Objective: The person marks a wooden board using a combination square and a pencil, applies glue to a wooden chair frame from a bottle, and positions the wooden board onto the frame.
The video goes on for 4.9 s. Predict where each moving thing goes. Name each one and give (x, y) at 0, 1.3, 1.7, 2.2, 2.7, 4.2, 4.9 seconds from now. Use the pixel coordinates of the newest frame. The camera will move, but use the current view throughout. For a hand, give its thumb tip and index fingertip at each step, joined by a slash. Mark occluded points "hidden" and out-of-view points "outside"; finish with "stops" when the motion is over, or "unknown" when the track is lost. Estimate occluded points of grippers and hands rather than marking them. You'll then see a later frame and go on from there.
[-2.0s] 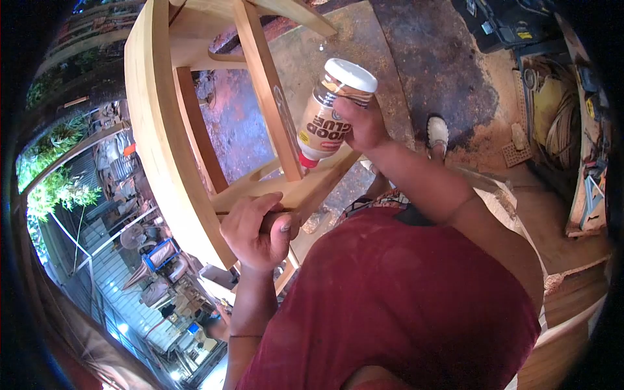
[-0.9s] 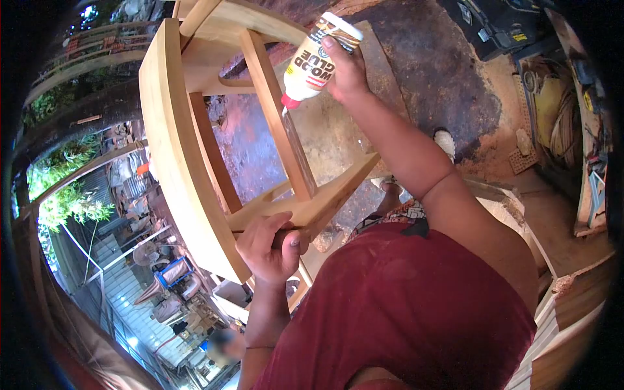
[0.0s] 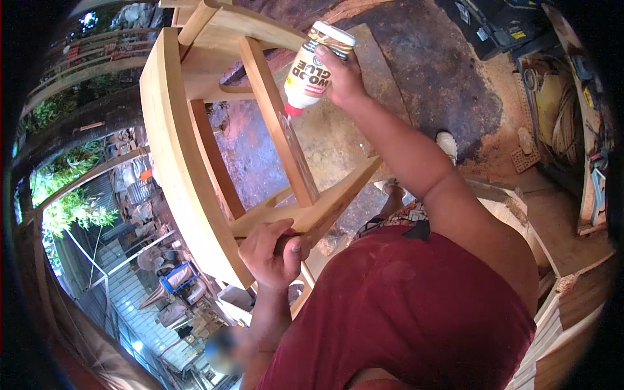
white wood glue bottle with red cap: (316, 68) (332, 69) (371, 91) (361, 82) (333, 103) (333, 103) (321, 99)
right hand: (317, 48)/(319, 33) (344, 44)/(339, 38) (354, 76)/(357, 77) (352, 99)/(349, 93) (410, 61)/(378, 66) (525, 205)/(535, 186) (317, 107)/(316, 102)

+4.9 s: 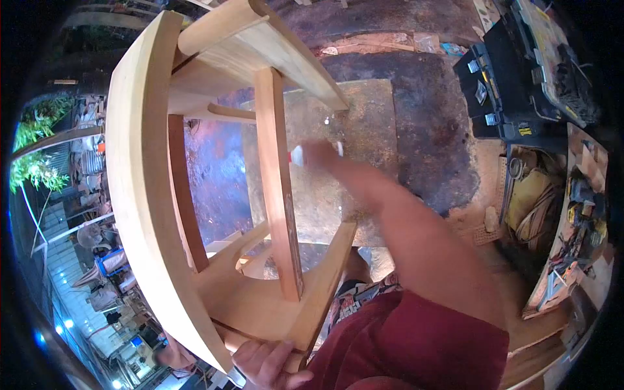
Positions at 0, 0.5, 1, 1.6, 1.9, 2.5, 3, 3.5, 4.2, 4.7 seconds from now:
white wood glue bottle with red cap: (316, 152) (362, 143) (364, 150) stops
wide curved wooden board: (151, 195) (151, 195) (151, 195) (184, 212) (202, 186) (184, 183) hidden outside (449, 361) (498, 274)
left hand: (315, 371)/(284, 344) (313, 370)/(287, 342) outside (130, 290)/(129, 264) (138, 274)/(156, 258) (92, 284)/(104, 263) unknown
right hand: (308, 159)/(309, 151) (360, 152)/(363, 128) (393, 257)/(410, 230) (221, 358)/(209, 357) (239, 362)/(229, 356) outside unknown

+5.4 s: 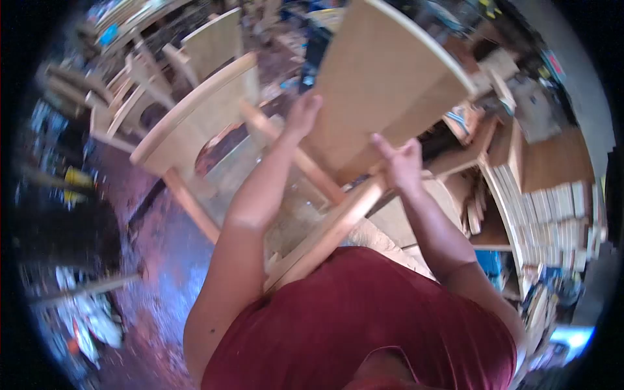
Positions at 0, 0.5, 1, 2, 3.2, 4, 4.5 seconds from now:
wide curved wooden board: (385, 88) (402, 82) (416, 88) (481, 226) (461, 166) (463, 157) (467, 165)
left hand: (318, 94)/(319, 89) (345, 79)/(338, 64) (491, 284)/(473, 276) (442, 138)/(438, 137) (451, 76)/(449, 72) (445, 90)/(442, 87) (443, 93)/(441, 84)
right hand: (373, 136)/(377, 133) (401, 112)/(411, 99) (411, 120)/(423, 110) (479, 245)/(483, 242) (465, 177)/(468, 179) (469, 170)/(472, 170) (471, 173)/(472, 177)

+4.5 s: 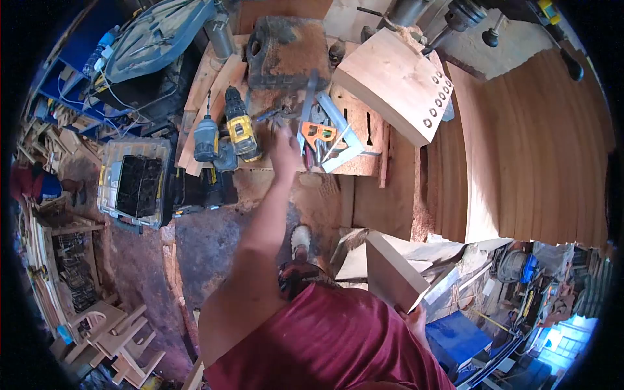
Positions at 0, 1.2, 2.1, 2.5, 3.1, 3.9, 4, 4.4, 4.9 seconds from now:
wide curved wooden board: (394, 273) (386, 273) (375, 276) (381, 289) (423, 354) outside outside outside outside
metal locking C-clamp with red handle: (302, 138) (302, 128) (288, 127) (310, 215) outside hidden hidden outside outside
left hand: (295, 140)/(281, 126) (288, 118)/(308, 125) (294, 132)/(289, 130) (311, 230)/(313, 235) outside outside outside outside outside
right hand: (398, 304)/(404, 297) (395, 303)/(399, 297) (386, 308)/(394, 290) (394, 315)/(400, 298) (433, 362)/(436, 354) outside outside outside outside

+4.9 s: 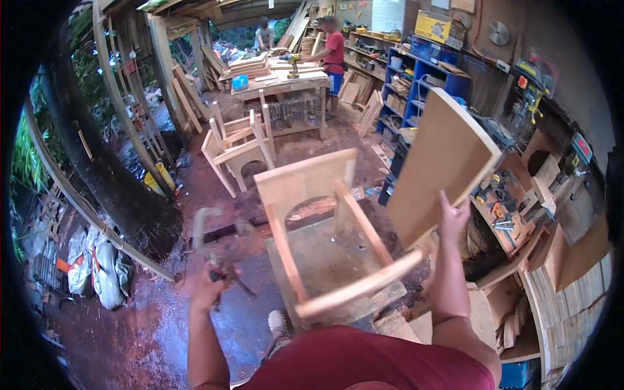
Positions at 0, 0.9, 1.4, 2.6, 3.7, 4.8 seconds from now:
wide curved wooden board: (441, 166) (413, 170) (408, 163) (406, 165) (411, 148) (250, 194)
metal locking C-clamp with red handle: (216, 258) (266, 236) (282, 230) (307, 218) (271, 220) (182, 223)
left hand: (228, 281)/(223, 265) (255, 252)/(259, 243) (266, 236)/(275, 234) (294, 227)/(302, 219) (263, 237)/(266, 225) (174, 214)/(192, 210)
right hand: (443, 192)/(453, 183) (420, 184)/(434, 177) (411, 178)/(427, 174) (403, 184)/(417, 181) (402, 177)/(419, 172) (246, 221)/(265, 206)

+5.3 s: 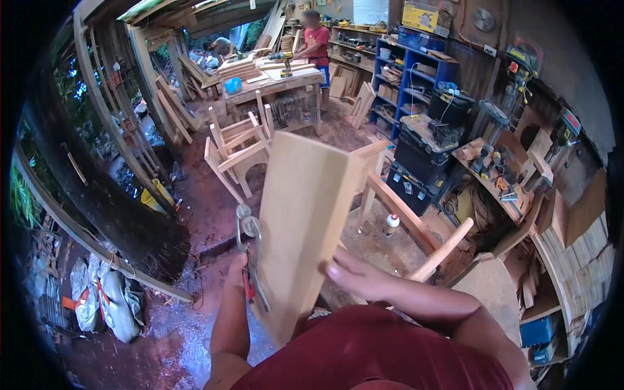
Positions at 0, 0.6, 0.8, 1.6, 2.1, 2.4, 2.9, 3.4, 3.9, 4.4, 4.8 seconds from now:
wide curved wooden board: (302, 229) (329, 250) (331, 250) (318, 246) (295, 214) (280, 214) (282, 226) (311, 229) (281, 189) (298, 178) (326, 199)
metal locking C-clamp with red handle: (250, 255) (270, 273) (269, 271) (256, 258) (238, 216) (226, 215) (233, 226) (262, 228) (251, 198) (278, 194) (295, 192)
left hand: (245, 255)/(254, 253) (263, 270)/(271, 269) (262, 267)/(269, 268) (250, 255)/(256, 256) (234, 210)/(243, 211) (223, 211)/(233, 212) (230, 228)/(239, 219) (264, 230)/(267, 223) (251, 206)/(258, 211) (269, 199)/(272, 206) (290, 199)/(293, 205)
right hand: (328, 268)/(316, 241) (436, 332)/(429, 333) (431, 325)/(425, 325) (417, 291)/(413, 289) (397, 273)/(397, 270) (381, 290)/(382, 287) (377, 349)/(372, 347) (380, 387)/outside outside outside outside

